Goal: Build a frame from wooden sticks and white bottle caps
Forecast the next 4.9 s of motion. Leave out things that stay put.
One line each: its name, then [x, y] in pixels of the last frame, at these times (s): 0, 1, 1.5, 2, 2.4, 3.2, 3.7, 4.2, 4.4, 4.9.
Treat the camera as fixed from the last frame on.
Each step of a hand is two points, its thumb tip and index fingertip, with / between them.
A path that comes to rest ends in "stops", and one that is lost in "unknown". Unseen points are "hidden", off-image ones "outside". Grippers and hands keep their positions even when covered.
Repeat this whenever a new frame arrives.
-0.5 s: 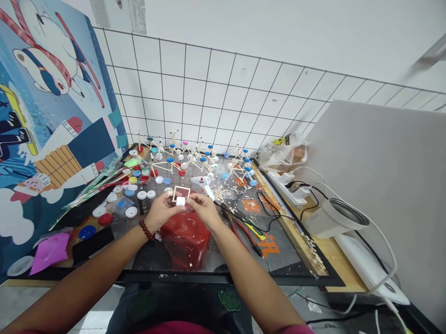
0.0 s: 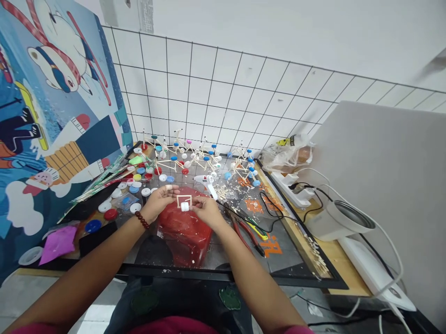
wooden stick frame with white cap wheel: [185, 202] [185, 203] [185, 202] [183, 203] [181, 191] [181, 195] [172, 181] [170, 183] [180, 191] [187, 193]
left hand: [177, 200]/[179, 189] [184, 212]/[186, 202] [184, 211]/[186, 203] [186, 213]/[185, 206] [183, 199]/[181, 194] [186, 204]/[184, 201] [173, 185]/[172, 181] [175, 190]/[173, 181] [184, 200]/[184, 189] [186, 202]/[184, 193]
right hand: [190, 207]/[188, 206] [188, 210]/[186, 205] [187, 213]/[186, 206] [188, 211]/[187, 210] [189, 206]/[192, 187] [188, 207]/[178, 198] [194, 198]/[195, 206] [187, 209]/[184, 189] [191, 199]/[189, 188] [187, 200]/[188, 197]

